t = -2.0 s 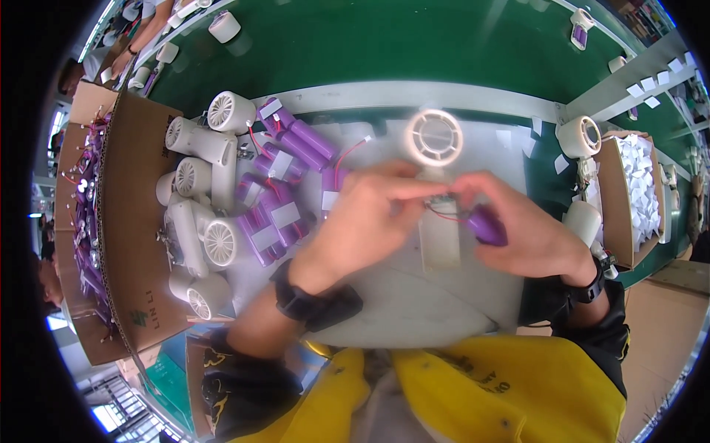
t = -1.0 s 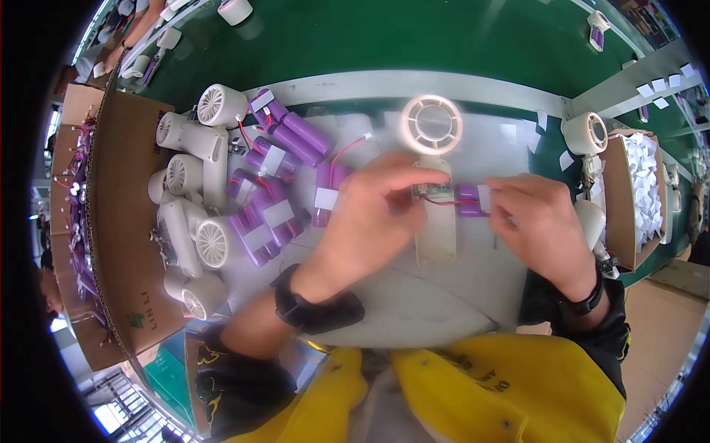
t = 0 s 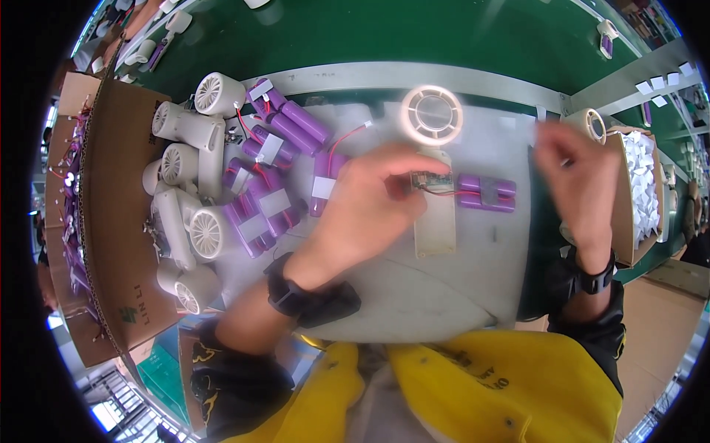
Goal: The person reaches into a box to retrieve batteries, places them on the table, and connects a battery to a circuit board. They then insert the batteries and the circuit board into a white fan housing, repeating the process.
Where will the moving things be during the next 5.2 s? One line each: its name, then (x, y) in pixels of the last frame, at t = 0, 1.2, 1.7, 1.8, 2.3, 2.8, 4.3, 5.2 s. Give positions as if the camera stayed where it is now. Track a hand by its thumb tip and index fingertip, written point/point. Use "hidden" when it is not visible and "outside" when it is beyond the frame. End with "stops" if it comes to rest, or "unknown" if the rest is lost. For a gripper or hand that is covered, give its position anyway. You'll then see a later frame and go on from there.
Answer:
white fan housing: (434, 158) (428, 166) (421, 166) (421, 166) (420, 166) (408, 166) (430, 171) (423, 14)
purple battery pack: (486, 194) (490, 232) (449, 241) (443, 238) (439, 230) (439, 231) (433, 232) (432, 41)
purple battery pack: (325, 183) (325, 183) (325, 183) (325, 183) (325, 183) (325, 183) (325, 183) (369, 209)
left hand: (414, 196)/(443, 171) (424, 202)/(444, 175) (418, 203)/(445, 175) (420, 203)/(447, 175) (415, 202)/(444, 176) (428, 198)/(455, 176) (434, 222)/(454, 174) (374, 143)/(382, 120)
right hand: (534, 163)/(543, 138) (513, 296)/(461, 196) (466, 290)/(445, 212) (456, 280)/(442, 212) (457, 265)/(451, 231) (457, 263)/(458, 232) (443, 228)/(446, 189) (497, 164)/(508, 124)

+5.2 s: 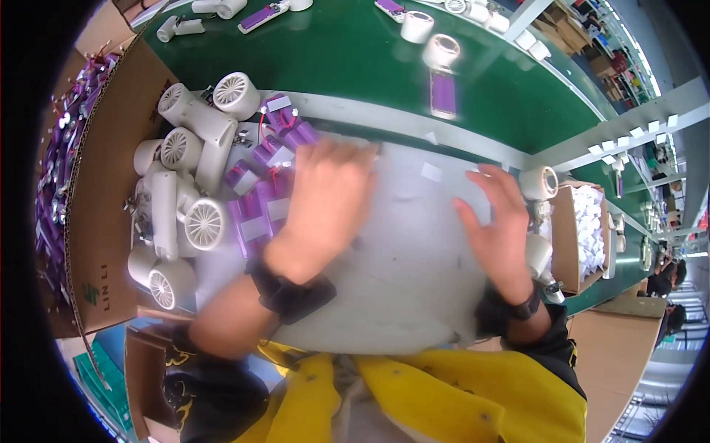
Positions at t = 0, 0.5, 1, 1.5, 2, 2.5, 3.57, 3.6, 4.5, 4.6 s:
white fan housing: (540, 197) (536, 190) (580, 179) (660, 218) (472, 205) (430, 180) (432, 212) stops
purple battery pack: (381, 217) (413, 235) (404, 228) (393, 221) (382, 214) hidden hidden hidden (483, 239) (476, 233)
small circuit board: hidden hidden hidden hidden (449, 223) hidden hidden hidden (408, 223) (405, 219)
left hand: (365, 170)/(376, 151) (430, 206)/(439, 199) (424, 201)/(434, 193) (421, 200)/(428, 190) (404, 172)/(408, 157) (443, 244)/(453, 223) (395, 246)/(420, 234) (394, 243)/(421, 233) (407, 239)/(420, 223) (406, 239)/(420, 224)
right hand: (465, 203)/(480, 170) (537, 193)/(547, 162) (578, 177)/(590, 144) (661, 211)/(680, 223) (470, 169)/(491, 140) (428, 231)/(438, 184) (423, 251)/(431, 243) (423, 250)/(431, 242) (451, 235)/(463, 216) (448, 232)/(459, 210)

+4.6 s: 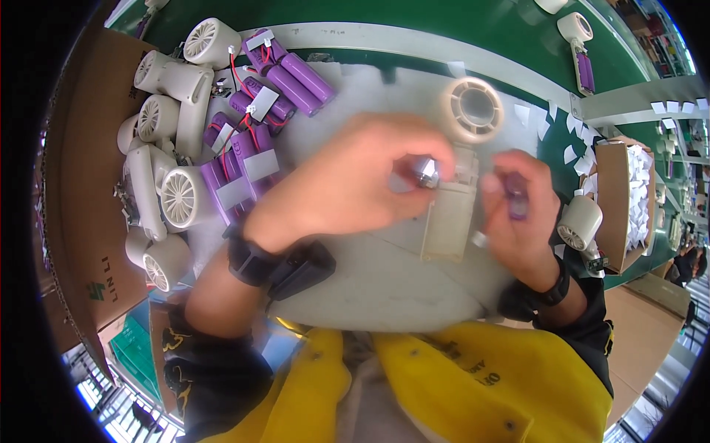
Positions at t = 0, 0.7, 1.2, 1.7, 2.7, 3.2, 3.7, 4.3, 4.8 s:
purple battery pack: (516, 196) (517, 197) (494, 195) (496, 199) (496, 196) (496, 203) (496, 201) (502, 201) (510, 188)
small circuit board: (426, 171) (448, 179) hidden hidden (433, 168) (447, 165) (464, 178) (473, 180) (469, 165)
left hand: (427, 195)/(444, 177) (437, 199)/(440, 188) (434, 196)/(447, 186) (429, 201)/(455, 184) (428, 193)/(442, 163) (432, 189)/(461, 162) (433, 190)/(465, 165) (433, 186)/(461, 168) (435, 184)/(462, 160)
right hand: (480, 186)/(494, 161) (463, 201)/(476, 191) (450, 202)/(449, 181) (446, 201)/(446, 184) (448, 197)/(451, 184) (454, 192)/(465, 176) (453, 192)/(475, 163) (454, 186)/(468, 155) (467, 179)/(475, 156)

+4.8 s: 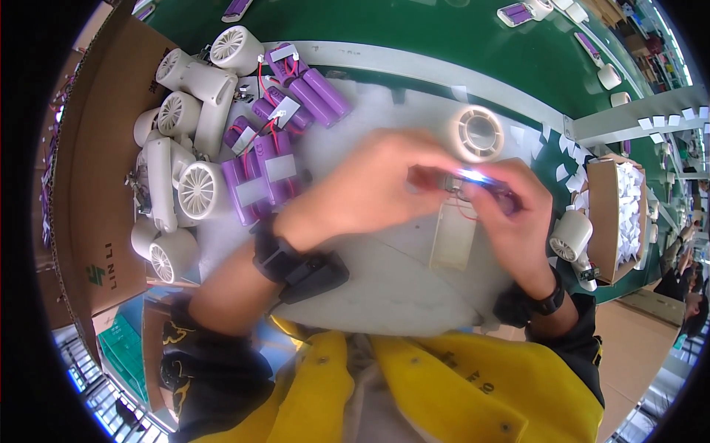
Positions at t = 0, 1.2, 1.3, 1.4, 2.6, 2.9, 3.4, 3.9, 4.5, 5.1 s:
white fan housing: (466, 173) (468, 173) (468, 175) (467, 176) (439, 146) (439, 145) (436, 147) (430, 148) (442, 153) (448, 148)
purple battery pack: (506, 200) (504, 204) (501, 204) (499, 205) (472, 194) (471, 195) (470, 194) (462, 194) (470, 196) (478, 197)
small circuit board: (468, 178) (462, 200) (460, 202) (459, 204) (434, 162) (433, 163) (429, 161) (423, 162) (437, 165) (441, 157)
left hand: (436, 195)/(462, 173) (437, 194)/(471, 182) (439, 196)/(478, 185) (440, 196)/(479, 187) (410, 170)/(448, 158) (410, 175)/(444, 161) (410, 174)/(441, 158) (404, 173)/(435, 157) (424, 177)/(450, 161) (434, 172)/(459, 155)
right hand: (466, 192)/(475, 171) (470, 195)/(484, 183) (467, 199)/(484, 188) (464, 201)/(483, 189) (492, 209)/(494, 198) (485, 213)/(489, 202) (488, 207)/(489, 197) (475, 209)/(478, 200) (490, 204)/(497, 201) (496, 199)/(499, 198)

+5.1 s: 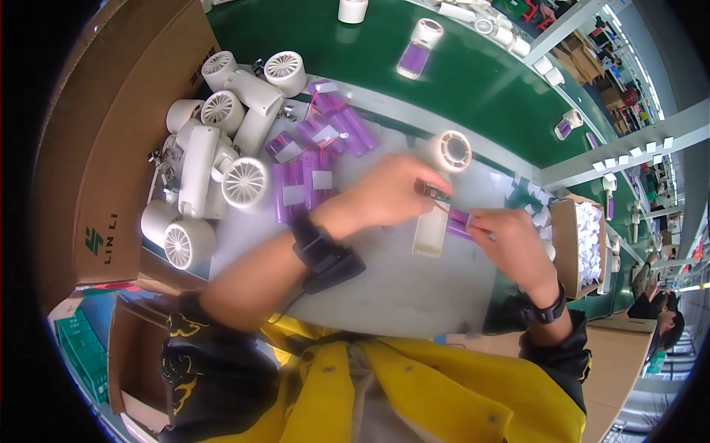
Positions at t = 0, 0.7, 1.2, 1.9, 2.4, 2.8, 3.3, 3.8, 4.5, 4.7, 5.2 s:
purple battery pack: (461, 225) (461, 224) (470, 221) (473, 253) (480, 253) (484, 249) (449, 246) (442, 242) (442, 231) (441, 230) (440, 226)
small circuit board: (433, 192) (437, 191) (437, 190) (435, 204) (431, 211) (432, 213) hidden hidden hidden hidden hidden
left hand: (426, 203)/(447, 191) (427, 204)/(449, 192) (428, 206)/(449, 195) (426, 218)/(445, 198) (426, 219)/(445, 201) (428, 219)/(445, 201) (430, 217)/(451, 202) (428, 217)/(451, 202) (424, 213)/(455, 198) (433, 207)/(455, 196) (439, 229)/(463, 199)
right hand: (475, 227)/(478, 227) (474, 229)/(480, 227) (515, 197)/(519, 183) (467, 262)/(456, 233) (489, 311)/(459, 223) (490, 309)/(465, 227) (444, 292)/(445, 227) (443, 282)/(445, 228) (444, 271)/(444, 233) (444, 266)/(453, 234) (435, 265)/(453, 234)

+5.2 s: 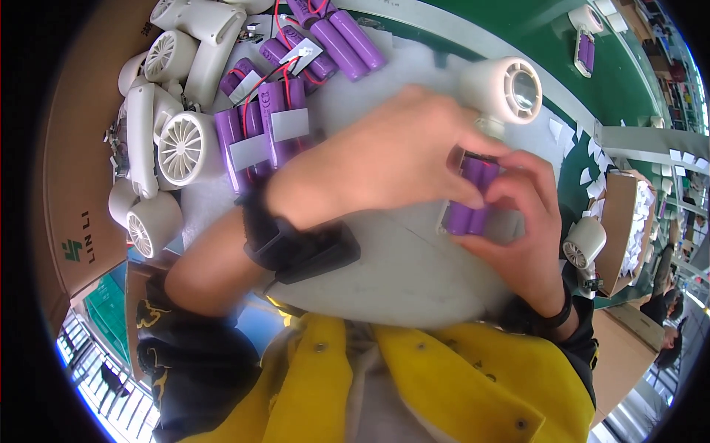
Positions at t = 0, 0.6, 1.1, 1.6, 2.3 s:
white fan housing: (489, 132) (487, 133) outside stops
purple battery pack: (472, 197) (465, 196) (510, 14) stops
white fan housing: (585, 247) (585, 247) (585, 247) (579, 244) (508, 167)
purple battery pack: (347, 45) (347, 45) (347, 45) (366, 81) (418, 193)
left hand: (470, 191)/(506, 155) (456, 193)/(490, 150) (472, 112)/(498, 86) (396, 82)/(388, 65) (492, 125)/(507, 174)
right hand: (458, 229)/(487, 198) (449, 228)/(474, 163) (512, 138)/(538, 105) (580, 244)/(596, 203) (547, 131)/(548, 101)

